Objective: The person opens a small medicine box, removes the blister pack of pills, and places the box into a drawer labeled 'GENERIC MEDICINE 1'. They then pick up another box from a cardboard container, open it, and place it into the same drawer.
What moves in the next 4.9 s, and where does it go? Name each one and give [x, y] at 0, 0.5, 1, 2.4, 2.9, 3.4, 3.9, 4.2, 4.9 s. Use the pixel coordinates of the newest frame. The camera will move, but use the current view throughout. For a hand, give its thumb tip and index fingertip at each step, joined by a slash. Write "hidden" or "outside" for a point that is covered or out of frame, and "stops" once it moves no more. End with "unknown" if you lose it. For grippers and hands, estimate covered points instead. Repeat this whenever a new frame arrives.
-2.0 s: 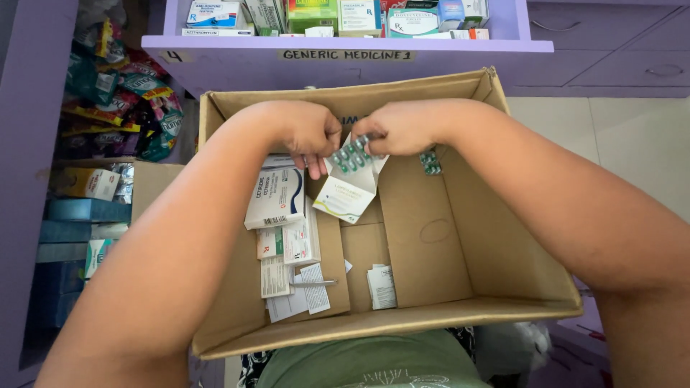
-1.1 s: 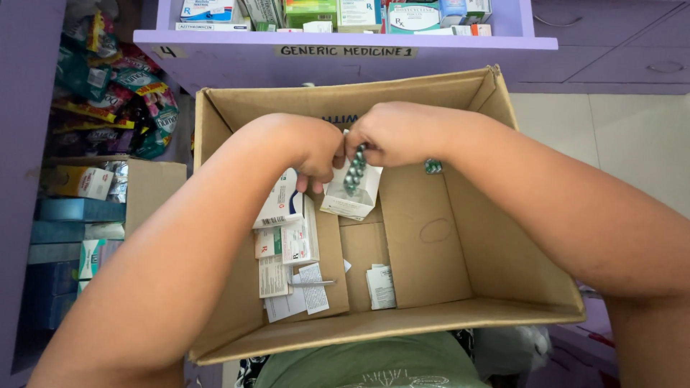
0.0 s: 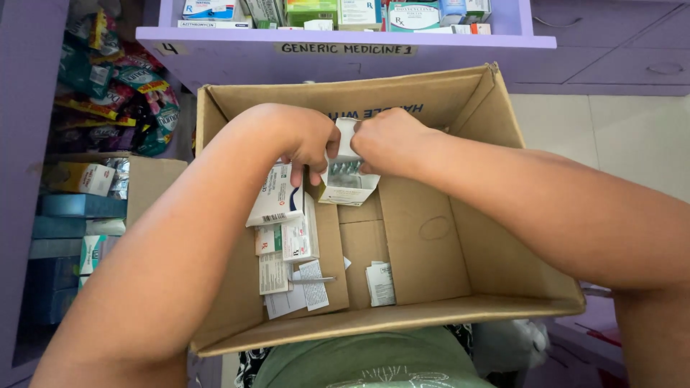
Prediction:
white and yellow medicine box: [348, 176] [347, 173] [383, 142] [366, 152] [375, 155] [351, 168] [369, 170] [369, 168] [372, 161]
small blister pack of green capsules: [431, 164] [431, 164] [431, 164] [407, 200] [422, 204] [387, 189] [362, 148] [351, 159] hidden
left hand: [313, 170]/[326, 159] [317, 169]/[326, 155] [372, 197]/[384, 187] [341, 225]/[348, 206] [349, 196]/[367, 186] [327, 163]/[337, 161] [316, 168]/[322, 161] [323, 165]/[328, 164] [336, 165]/[347, 152]
right hand: [369, 174]/[374, 155] [363, 162]/[366, 155] [430, 157]/[430, 159] [397, 209]/[404, 192] [407, 206]/[412, 195] [398, 181]/[380, 188] [369, 162]/[358, 151] [371, 159]/[360, 145] [385, 152]/[380, 134]

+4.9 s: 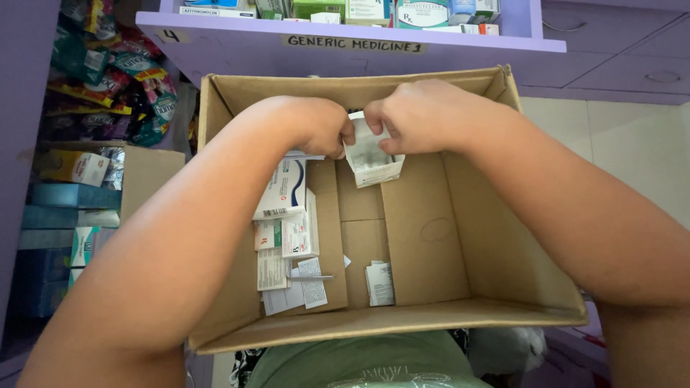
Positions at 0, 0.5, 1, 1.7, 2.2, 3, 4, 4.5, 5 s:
white and yellow medicine box: [373, 156] [364, 153] [362, 160] [360, 162] [357, 165] [354, 162] [343, 165] [369, 181] hidden
large open cardboard box: [383, 218] [383, 218] [383, 218] [383, 218] [383, 218] [383, 218] [383, 211] [392, 220] [416, 217]
left hand: [337, 159]/[347, 147] [338, 157]/[341, 146] [335, 152]/[343, 144] [340, 144]/[347, 142] [334, 147]/[344, 143] [331, 151]/[328, 144] [323, 151]/[334, 143] [341, 145]/[347, 135] [332, 159]/[339, 150]
right hand: [388, 148]/[383, 129] [391, 134]/[400, 143] [433, 161]/[438, 160] [427, 177]/[436, 179] [435, 169]/[448, 180] [408, 157]/[370, 164] [394, 193]/[393, 203] [403, 193]/[400, 205] [414, 185]/[418, 185]

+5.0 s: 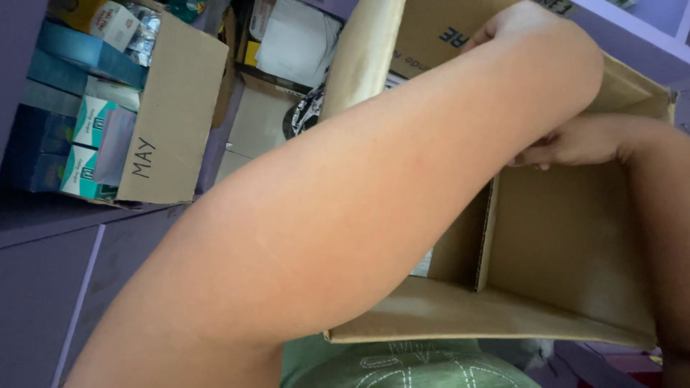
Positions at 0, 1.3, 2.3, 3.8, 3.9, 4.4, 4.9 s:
white and yellow medicine box: hidden [483, 168] [469, 166] [530, 133] [557, 131] outside outside
folded white paper leaflets: [424, 263] [424, 263] [410, 263] [531, 216] stops
large open cardboard box: [501, 199] [533, 204] stops
left hand: [433, 98]/[440, 89] [496, 150]/[498, 145] [466, 126]/[474, 121] [516, 85]/[527, 105] [531, 78]/[545, 95] outside outside
right hand: [507, 161]/[505, 162] [448, 247]/[404, 214] [457, 279]/[423, 221] [590, 212]/[561, 165] [608, 194]/[591, 155] outside outside

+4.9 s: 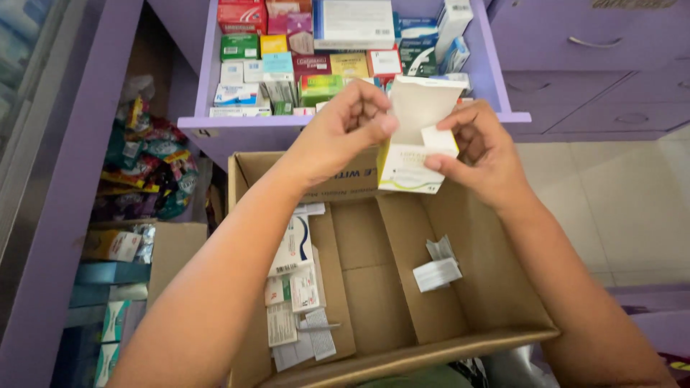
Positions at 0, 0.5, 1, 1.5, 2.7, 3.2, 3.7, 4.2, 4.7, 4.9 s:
white and yellow medicine box: [416, 149] [417, 149] [402, 156] [400, 158] [396, 159] [405, 150] [409, 144] [416, 141] [415, 57] [411, 31]
left hand: [392, 124]/[388, 109] [406, 169]/[402, 130] [394, 175]/[382, 134] [395, 174]/[375, 122] [396, 170]/[377, 118] [403, 151]/[379, 96] [405, 77]/[383, 87] [433, 80]/[419, 93] [386, 29]/[398, 42] [385, 10]/[390, 25]
right hand: [430, 163]/[445, 128] [428, 155]/[443, 124] [429, 151]/[434, 117] [425, 150]/[428, 144] [421, 158]/[418, 146] [414, 176]/[424, 113] [414, 175]/[425, 122] [421, 171]/[434, 118] [422, 87]/[437, 33] [424, 56]/[432, 5]

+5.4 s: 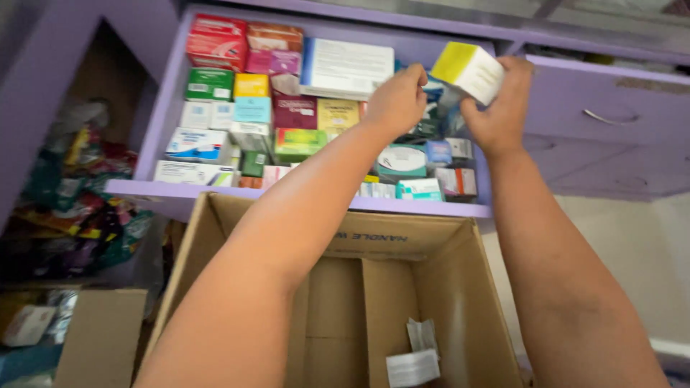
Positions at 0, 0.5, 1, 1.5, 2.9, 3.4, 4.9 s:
white and yellow medicine box: [469, 72] [443, 110] [432, 131] [427, 133] [424, 131] [420, 104] [420, 134]
left hand: [423, 92]/[422, 79] [392, 149]/[406, 152] [391, 160]/[403, 159] [384, 145]/[391, 131] [411, 143]/[418, 104] [404, 121]/[410, 77] [401, 154]/[413, 116]
right hand: [469, 96]/[498, 64] [450, 127]/[463, 90] [439, 147]/[444, 111] [436, 150]/[436, 114] [437, 147]/[437, 118] [440, 147]/[433, 140] [418, 171]/[426, 143]

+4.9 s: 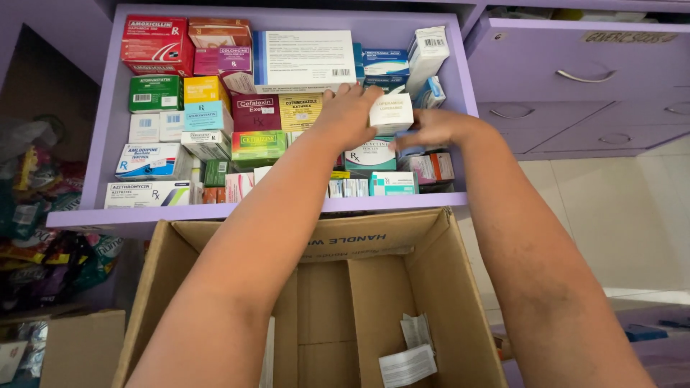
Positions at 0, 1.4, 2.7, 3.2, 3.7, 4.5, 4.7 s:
white and yellow medicine box: [390, 112] [389, 106] [389, 106] [394, 110] [408, 85] [402, 96] [403, 89]
left hand: [373, 136]/[380, 94] [379, 130]/[377, 93] [379, 124]/[384, 82] [383, 136]/[388, 81] [381, 126]/[378, 102] [367, 175]/[360, 136] [368, 168]/[360, 134]
right hand: [393, 152]/[401, 121] [390, 132]/[400, 92] [385, 122]/[399, 104] [392, 103]/[402, 99] [417, 69]/[427, 70] [402, 116]/[414, 76] [402, 107]/[418, 71]

